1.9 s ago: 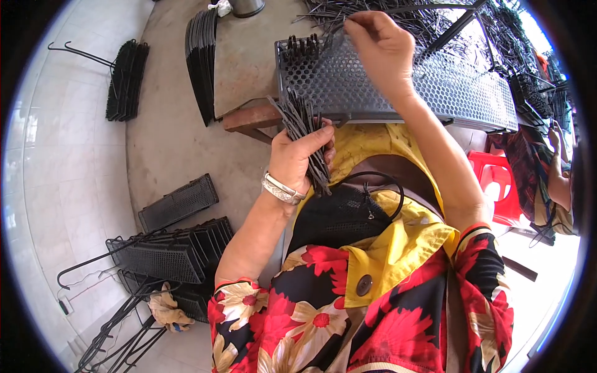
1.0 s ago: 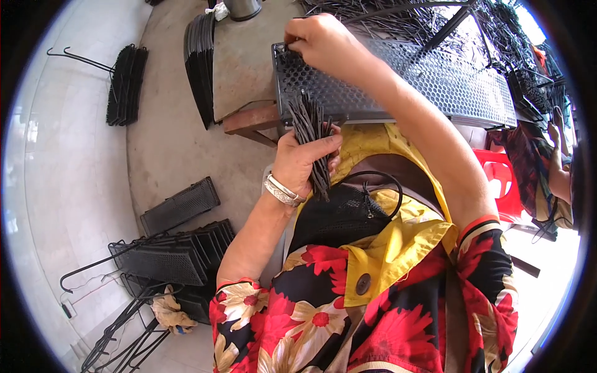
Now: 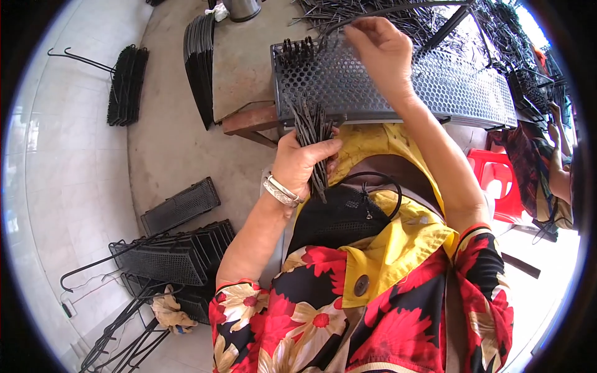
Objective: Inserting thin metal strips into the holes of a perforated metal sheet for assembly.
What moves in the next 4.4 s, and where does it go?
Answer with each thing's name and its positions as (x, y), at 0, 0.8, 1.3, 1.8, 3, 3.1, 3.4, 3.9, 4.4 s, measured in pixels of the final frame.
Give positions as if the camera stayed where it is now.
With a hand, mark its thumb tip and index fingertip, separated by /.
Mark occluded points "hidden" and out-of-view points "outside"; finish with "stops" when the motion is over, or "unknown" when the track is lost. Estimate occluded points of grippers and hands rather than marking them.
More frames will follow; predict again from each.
thin dark metal strip: hidden hidden hidden (331, 97) (357, 41) (355, 38) (343, 41) (337, 43) (329, 42)
right hand: (345, 34)/(347, 29) (305, 53)/(310, 44) (319, 98)/(320, 100) (341, 72)/(340, 74) (387, 27)/(383, 31) (380, 24)/(377, 27) (370, 21)/(369, 26) (359, 26)/(361, 24) (347, 26)/(346, 20)

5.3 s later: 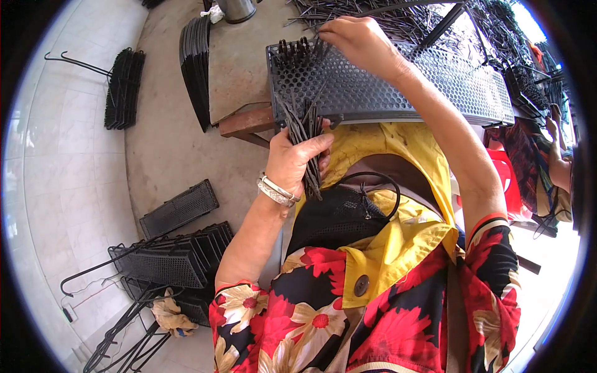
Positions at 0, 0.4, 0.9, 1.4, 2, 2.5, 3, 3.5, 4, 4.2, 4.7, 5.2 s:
bundle of thin dark metal strips: (306, 143) (308, 142) (306, 142) (306, 142) (309, 147) (300, 137) (288, 139) (304, 148) (314, 145) (318, 148) (326, 149) (330, 150)
thin dark metal strip: hidden hidden hidden hidden hidden hidden hidden (366, 65) (330, 44) (322, 48) hidden hidden
left hand: (331, 138)/(326, 128) (331, 140)/(328, 129) (331, 139)/(327, 129) (331, 140)/(327, 131) (324, 143)/(321, 131) (319, 142)/(317, 131) (305, 132)/(306, 129) (319, 125)/(319, 124) (337, 139)/(333, 132) (340, 140)/(338, 129) (349, 148)/(346, 138) (355, 156)/(350, 146)
right hand: (326, 37)/(322, 29) (318, 30)/(318, 26) (325, 42)/(325, 35) (325, 39)/(331, 35) (302, 60)/(321, 60) (340, 83)/(337, 82) (365, 69)/(360, 71) (391, 50)/(387, 53) (350, 31)/(347, 27) (335, 33)/(333, 25) (318, 75)/(318, 69) (345, 87)/(340, 85)

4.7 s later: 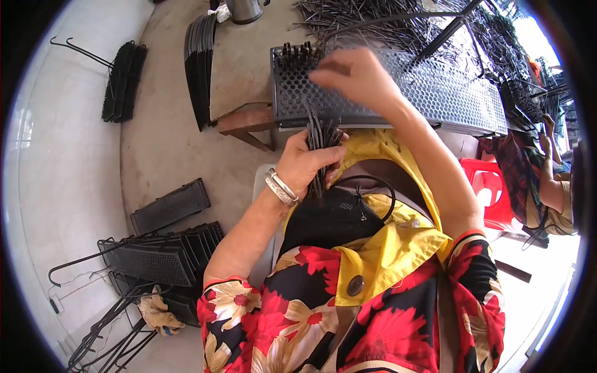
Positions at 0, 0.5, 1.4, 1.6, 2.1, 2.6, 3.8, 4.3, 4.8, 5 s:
bundle of thin dark metal strips: (323, 149) (327, 151) (320, 149) (318, 150) (318, 149) (309, 154) (280, 100) (320, 128) (307, 136) (317, 134)
thin dark metal strip: hidden (334, 111) (314, 51) hidden hidden hidden hidden hidden hidden hidden
left hand: (346, 150)/(343, 140) (352, 158)/(347, 148) (344, 146)/(340, 141) (343, 147)/(340, 141) (341, 150)/(336, 143) (332, 150)/(329, 139) (314, 86)/(298, 63) (352, 126)/(344, 111) (327, 136)/(332, 133) (337, 138)/(338, 126)
right hand: (320, 78)/(320, 72) (345, 91)/(340, 89) (320, 45)/(321, 37) (318, 63)/(319, 53) (343, 83)/(344, 82) (336, 59)/(334, 57) (322, 97)/(296, 112) (333, 107)/(309, 107) (348, 117)/(340, 112) (357, 115)/(351, 106)

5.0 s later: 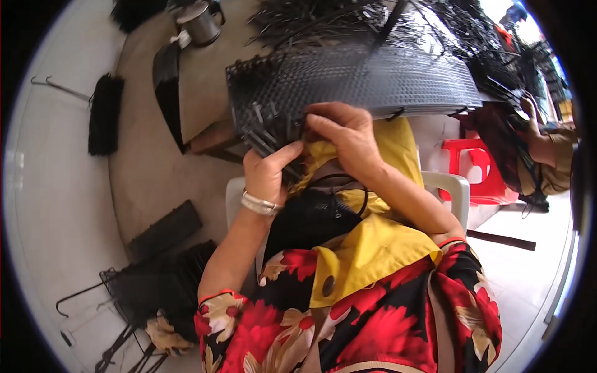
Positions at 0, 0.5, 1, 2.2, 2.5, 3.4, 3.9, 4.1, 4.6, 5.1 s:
bundle of thin dark metal strips: (278, 145) (262, 148) (267, 149) (260, 150) (246, 150) (241, 156) stops
thin dark metal strip: hidden (310, 107) (291, 66) hidden hidden hidden hidden hidden hidden hidden
thin dark metal strip: hidden hidden hidden (278, 133) (280, 109) (235, 75) hidden hidden hidden hidden
left hand: (297, 145)/(296, 133) (285, 144)/(284, 140) (286, 146)/(285, 143) (278, 144)/(278, 137) (267, 143)/(266, 138) (262, 147)/(258, 147) (262, 143)/(259, 143) (258, 140)/(259, 140) (250, 141)/(255, 138) (256, 143)/(255, 138)
right hand: (312, 119)/(306, 111) (329, 90)/(326, 85) (308, 55)/(307, 45) (277, 118)/(276, 108) (283, 85)/(282, 79) (240, 65)/(244, 55) (242, 86)/(243, 76) (254, 121)/(255, 109) (263, 50)/(268, 43) (241, 78)/(240, 73)

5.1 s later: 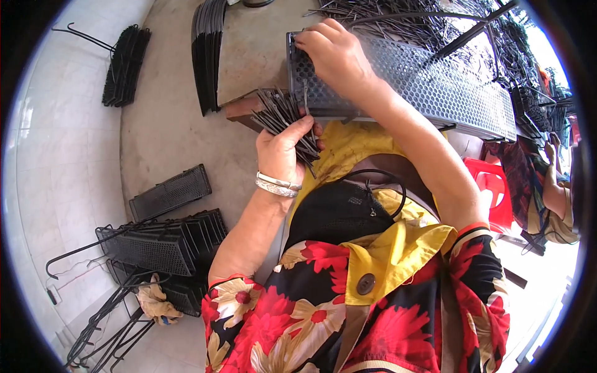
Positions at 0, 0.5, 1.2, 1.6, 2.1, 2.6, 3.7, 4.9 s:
bundle of thin dark metal strips: (287, 125) (290, 126) (291, 127) (294, 126) (294, 128) (293, 127) (297, 132) (299, 127)
thin dark metal strip: hidden hidden (310, 107) (318, 112) (337, 50) hidden hidden hidden
left hand: (307, 120)/(306, 114) (312, 121)/(309, 116) (307, 123)/(313, 122) (312, 120)/(313, 116) (310, 122)/(310, 115) (315, 123)/(313, 115) (313, 122)/(316, 119) (315, 119)/(321, 121)
right hand: (302, 46)/(304, 41) (316, 79)/(322, 65) (322, 46)/(322, 37) (324, 87)/(324, 77) (351, 32)/(356, 26) (312, 99)/(312, 85) (292, 46)/(302, 37) (304, 72)/(317, 62)

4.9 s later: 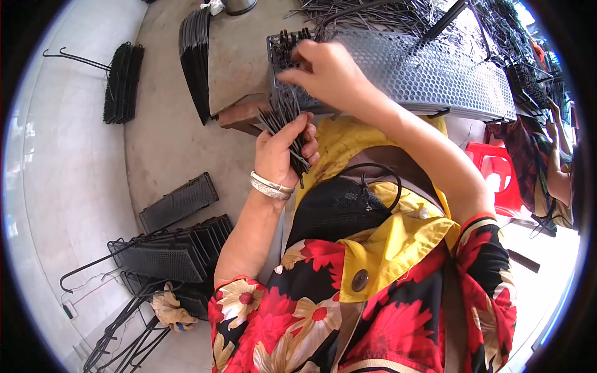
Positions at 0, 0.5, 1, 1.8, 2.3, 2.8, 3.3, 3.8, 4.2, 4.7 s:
bundle of thin dark metal strips: (287, 129) (288, 132) (288, 133) (295, 133) (292, 135) (300, 138) (302, 139) (288, 136) stops
thin dark metal strip: hidden hidden hidden (315, 92) (310, 41) hidden hidden hidden hidden hidden
thin dark metal strip: hidden hidden hidden hidden hidden (301, 106) (323, 62) (323, 97) (322, 94) (323, 41)
left hand: (301, 118)/(309, 120) (302, 118)/(308, 121) (302, 119)/(309, 121) (313, 123)/(319, 125) (307, 123)/(313, 125) (319, 129)/(324, 132) (320, 131)/(323, 135) (303, 116)/(308, 120) (311, 123)/(315, 130) (302, 119)/(309, 126)
right hand: (285, 74)/(298, 63) (321, 40)/(323, 34) (289, 39)/(292, 28) (317, 67)/(319, 76) (317, 30)/(321, 25) (301, 82)/(301, 78) (352, 33)/(349, 40) (331, 62)/(330, 67) (332, 65)/(334, 68) (337, 24)/(340, 21)

